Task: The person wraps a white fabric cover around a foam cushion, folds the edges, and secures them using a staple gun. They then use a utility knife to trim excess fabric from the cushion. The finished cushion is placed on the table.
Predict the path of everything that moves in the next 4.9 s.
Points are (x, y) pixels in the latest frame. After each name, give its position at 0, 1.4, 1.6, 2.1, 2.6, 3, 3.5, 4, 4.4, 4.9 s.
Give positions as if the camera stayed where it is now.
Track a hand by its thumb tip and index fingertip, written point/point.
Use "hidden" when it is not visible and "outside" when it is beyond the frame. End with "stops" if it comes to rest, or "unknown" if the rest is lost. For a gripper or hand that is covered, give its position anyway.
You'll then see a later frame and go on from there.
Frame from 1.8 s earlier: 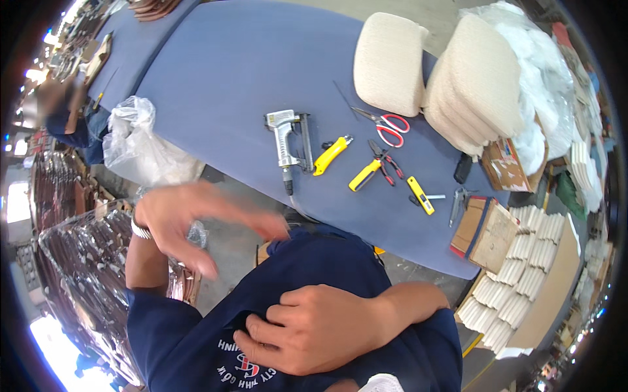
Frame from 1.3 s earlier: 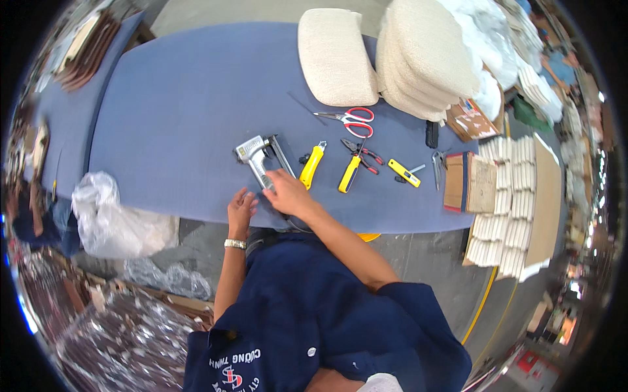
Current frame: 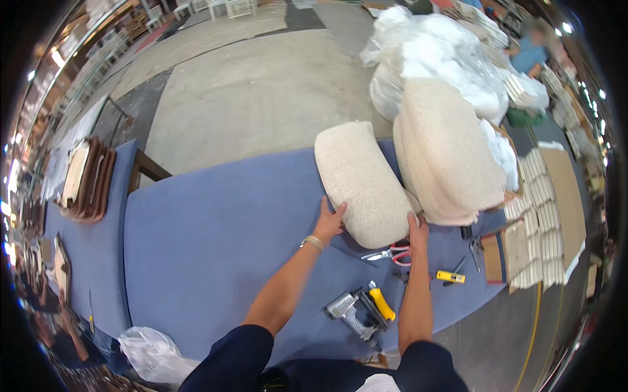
cream fabric-covered cushion: (365, 184) outside outside (220, 374) (250, 352) (242, 330) (209, 347) (180, 363) (171, 378) (185, 371)
left hand: (347, 205)/(327, 198) (118, 388)/(136, 372) (115, 386)/(134, 374) (203, 356)/(204, 340) (213, 383)/(185, 375) (231, 384)/(176, 358) (215, 381)/(177, 345) (199, 367)/(169, 338) (162, 360)/(140, 334) (154, 341)/(150, 328)
right hand: (410, 214)/(414, 213) outside outside outside/(233, 351) (348, 256)/(341, 242) (264, 292)/(257, 268) (248, 290)/(235, 267) (206, 353)/(173, 321) (164, 343)/(142, 331) (158, 317)/(162, 313)

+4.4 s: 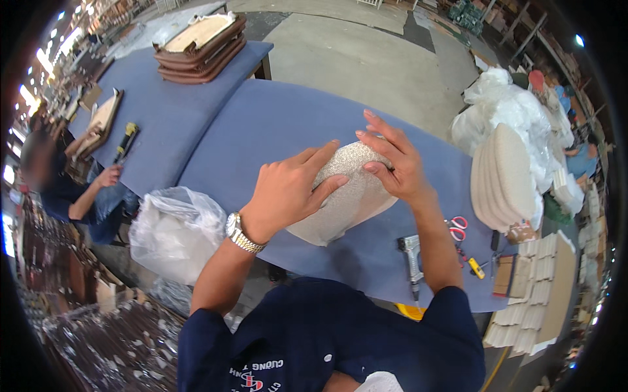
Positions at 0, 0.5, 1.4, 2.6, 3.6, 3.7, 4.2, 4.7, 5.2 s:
cream fabric-covered cushion: (348, 196) (352, 200) (353, 223) (400, 219) (277, 250) (283, 251) (318, 243) (334, 211) (329, 201)
left hand: (340, 178)/(334, 143) (349, 155)/(344, 146) (320, 264)/(303, 240) (359, 292)/(358, 252) (256, 238)/(252, 203) (268, 242)/(259, 202) (320, 225)/(301, 196) (339, 196)/(334, 168) (336, 161)/(332, 129)
right hand: (358, 162)/(360, 136) (365, 140)/(366, 141) (378, 166)/(374, 178) (376, 276)/(369, 258) (312, 256)/(309, 228) (313, 253)/(311, 227) (342, 216)/(341, 206) (351, 183)/(355, 172) (380, 164)/(373, 169)

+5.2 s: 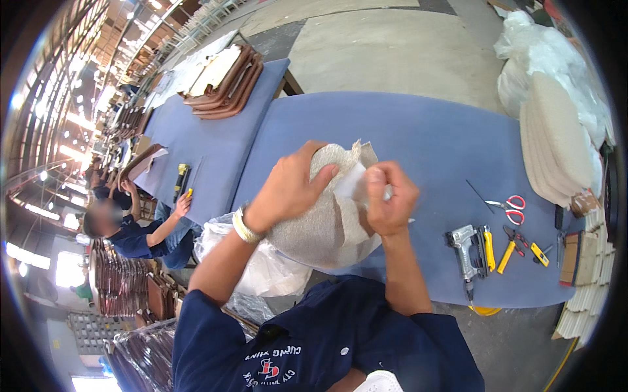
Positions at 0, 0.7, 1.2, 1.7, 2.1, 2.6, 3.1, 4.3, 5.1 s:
cream fabric-covered cushion: (329, 216) (400, 245) (337, 237) (352, 190) (392, 176) (391, 235) (398, 206) (415, 185) (406, 220)
left hand: (332, 173)/(323, 141) (408, 261)/(410, 190) (340, 208)/(351, 174) (358, 180)/(354, 125) (395, 178)/(366, 117) (430, 171)/(415, 158) (414, 173)/(426, 163) (427, 202)/(407, 164) (375, 273)/(379, 230)
right hand: (372, 168)/(370, 173) (445, 210)/(429, 203) (362, 194)/(357, 222) (393, 144)/(386, 167) (434, 98)/(426, 120) (428, 178)/(425, 185) (422, 181)/(414, 194) (422, 167)/(415, 165) (405, 219)/(426, 195)

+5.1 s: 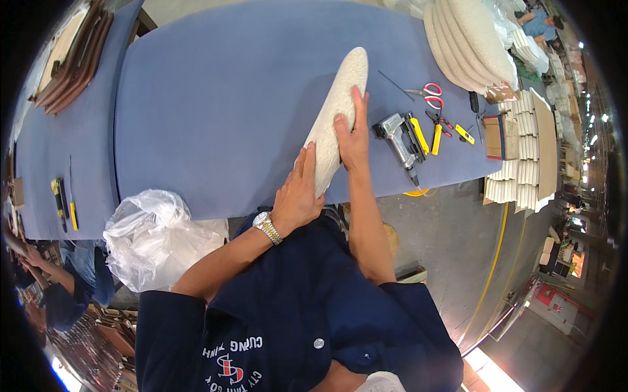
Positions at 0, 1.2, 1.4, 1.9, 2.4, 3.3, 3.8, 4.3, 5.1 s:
cream fabric-covered cushion: (336, 120) (328, 162) (337, 152) (310, 169) (279, 159) (290, 111) (300, 112) (284, 80) (281, 77)
left hand: (319, 190)/(306, 141) (318, 203)/(302, 179) (309, 196)/(301, 177) (309, 196)/(274, 136) (301, 139)/(277, 88) (295, 52)/(258, 44) (295, 54)/(270, 46) (290, 49)/(269, 33) (270, 38)/(267, 31)
right hand: (334, 119)/(352, 88) (312, 181)/(363, 158) (332, 174)/(373, 151) (385, 71)/(347, 72) (309, 74)/(299, 93) (301, 102)/(298, 100) (289, 29)/(286, 24) (282, 21)/(283, 24) (281, 26)/(278, 23)

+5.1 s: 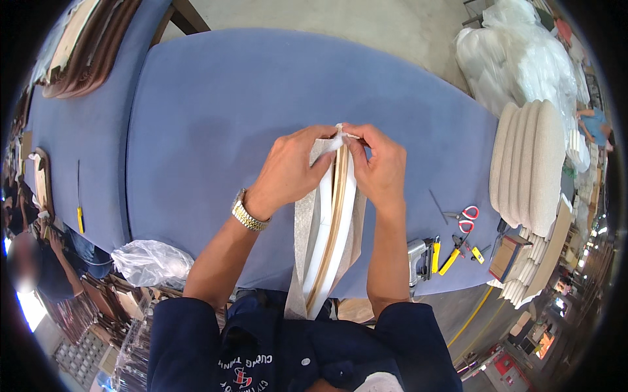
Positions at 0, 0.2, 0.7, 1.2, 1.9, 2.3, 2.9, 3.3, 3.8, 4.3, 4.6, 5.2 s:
cream fabric-covered cushion: (327, 227) (323, 229) (334, 235) (337, 236) (330, 225) (341, 222) (339, 208) (339, 212) (345, 216) (347, 224) (345, 224) (338, 218)
silver pneumatic staple gun: (419, 260) (419, 260) (419, 260) (419, 260) (419, 260) (419, 260) (419, 260) (419, 260) (419, 260) (414, 259) (418, 254) (415, 200)
left hand: (331, 154)/(330, 134) (331, 152)/(332, 134) (353, 137)/(355, 126) (359, 147)/(357, 131) (350, 163)/(351, 151) (347, 190)/(355, 176) (359, 118)/(367, 157) (354, 124)/(369, 143) (365, 161)/(378, 140) (361, 167)/(380, 132) (364, 171)/(384, 134) (361, 177)/(384, 130)
right hand: (350, 137)/(347, 130) (353, 133)/(352, 127) (373, 125)/(375, 122) (380, 127)/(378, 127) (374, 155)/(366, 155) (375, 165)/(366, 166) (365, 172)/(361, 174) (368, 174)/(364, 175) (367, 181)/(370, 181) (408, 278)/(426, 264) (408, 264)/(430, 247) (409, 225)/(403, 166)

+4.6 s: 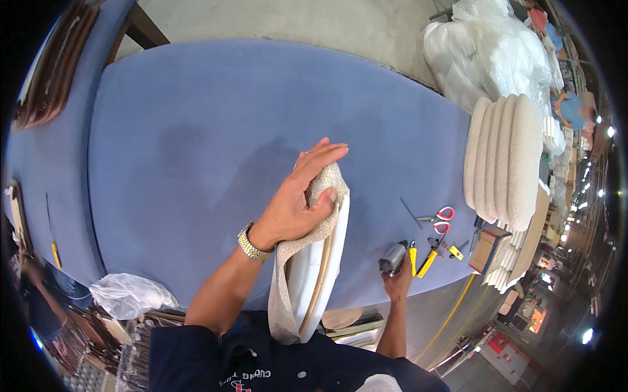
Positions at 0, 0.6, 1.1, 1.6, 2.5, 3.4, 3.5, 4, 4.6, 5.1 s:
cream fabric-covered cushion: (309, 255) (301, 250) (298, 246) (287, 231) (290, 215) (284, 227) (286, 238) (320, 248) (278, 375) outside
silver pneumatic staple gun: (394, 260) (387, 234) (385, 228) (373, 217) (400, 260) (386, 233) (375, 217) (390, 240) (388, 348) (388, 348)
left hand: (325, 195)/(344, 152) (322, 202)/(343, 149) (323, 209)/(343, 146) (310, 144)/(336, 150) (339, 138)/(329, 170) (327, 131)/(325, 165) (321, 129)/(328, 167) (317, 117)/(327, 135) outside outside
right hand: (386, 270)/(406, 251) (377, 256)/(367, 190) (378, 239)/(350, 184) (362, 235)/(332, 167) (364, 221)/(337, 174) (354, 219)/(328, 162) (347, 230)/(324, 162) (382, 254)/(397, 234) (295, 341)/(203, 275) outside

